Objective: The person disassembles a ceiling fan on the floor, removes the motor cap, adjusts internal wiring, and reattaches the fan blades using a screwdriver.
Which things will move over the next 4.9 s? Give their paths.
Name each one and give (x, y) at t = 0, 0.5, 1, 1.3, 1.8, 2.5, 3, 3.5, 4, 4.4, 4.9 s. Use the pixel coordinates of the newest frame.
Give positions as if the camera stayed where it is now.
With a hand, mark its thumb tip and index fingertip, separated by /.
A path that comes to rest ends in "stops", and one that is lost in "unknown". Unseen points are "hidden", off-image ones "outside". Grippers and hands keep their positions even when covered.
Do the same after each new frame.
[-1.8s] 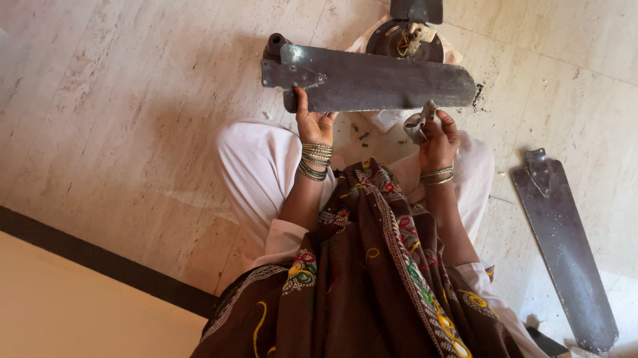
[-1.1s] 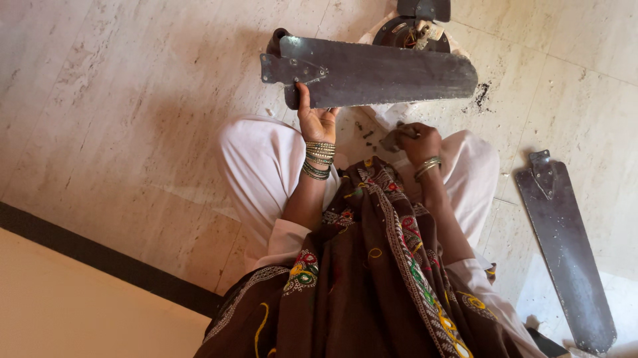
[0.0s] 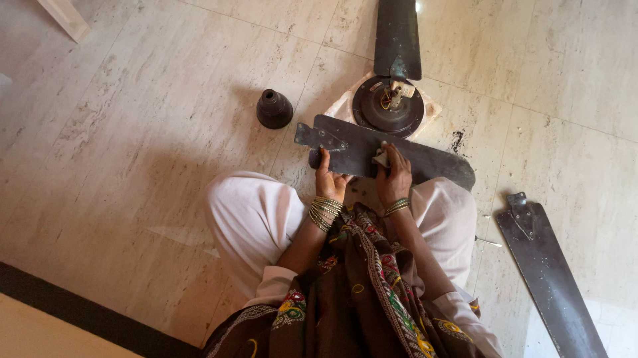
dark fan blade with gold ornament: (385, 156) (389, 159) (393, 158) (392, 159) (383, 154) (376, 146) (372, 143) (366, 144) stops
small gray cleaning rag: (382, 157) (367, 159) (357, 147) (352, 147) (381, 148) (373, 146) (402, 141) (430, 137) (456, 132) stops
left hand: (323, 153)/(334, 146) (326, 154)/(338, 149) (317, 152)/(342, 144) (317, 153)/(343, 146) (309, 153)/(328, 148) (295, 155)/(312, 149) (288, 157)/(306, 147) (282, 159)/(298, 147) stops
right hand: (382, 163)/(386, 142) (370, 166)/(368, 146) (357, 164)/(357, 147) (354, 163)/(355, 143) (380, 160)/(384, 143) (373, 160)/(374, 142) (390, 152)/(393, 134) (400, 143)/(404, 128) (438, 131)/(441, 121) (416, 135)/(424, 120) (437, 132)/(441, 122)

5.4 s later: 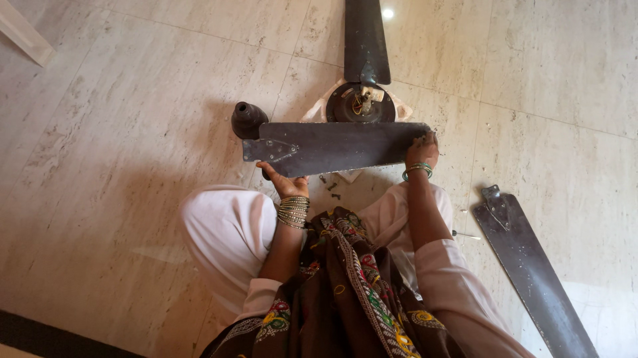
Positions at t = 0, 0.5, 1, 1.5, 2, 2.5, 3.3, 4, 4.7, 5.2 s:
small gray cleaning rag: (428, 136) (396, 137) (362, 139) (332, 147) hidden hidden (345, 132) (348, 127) (352, 122) (372, 122)
left hand: (258, 166)/(275, 153) (260, 165)/(277, 152) (261, 164)/(277, 152) (263, 163)/(280, 154) (263, 163)/(283, 152) (264, 163)/(281, 154) (262, 163)/(281, 152) (260, 163)/(276, 152) (258, 161)/(281, 144) (256, 154)/(283, 136)
right hand: (420, 135)/(429, 127) (387, 142)/(391, 128) (361, 150)/(367, 132) (339, 160)/(334, 143) (324, 161)/(316, 146) (356, 147)/(353, 132) (350, 142)/(347, 127) (354, 152)/(351, 137) (358, 134)/(353, 114) (365, 132)/(360, 116)

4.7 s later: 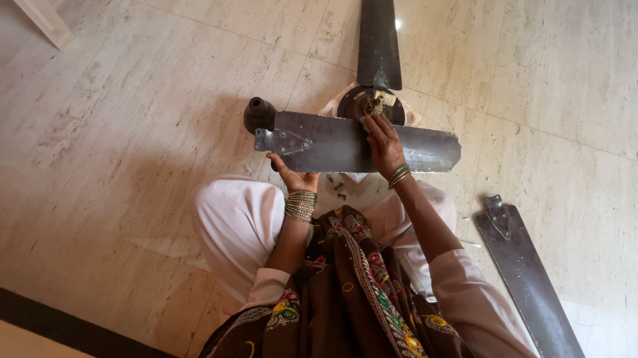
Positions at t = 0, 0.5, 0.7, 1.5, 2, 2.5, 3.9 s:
dark fan blade with gold ornament: (358, 145) (361, 144) (362, 137) (350, 134) (356, 135) (356, 137) (480, 151)
small gray cleaning rag: (365, 123) (385, 124) (372, 129) hidden hidden hidden hidden
left hand: (268, 157)/(291, 142) (267, 150)/(294, 134) (278, 149)/(294, 137) (293, 147)/(313, 141) (296, 149)/(313, 146) (297, 151)/(308, 150) (453, 160)/(429, 140)
right hand: (370, 136)/(366, 116) (378, 134)/(374, 118) (372, 132)/(368, 124) (374, 144)/(373, 131) (365, 139)/(353, 125) (361, 143)/(351, 127) (510, 182)/(517, 168)

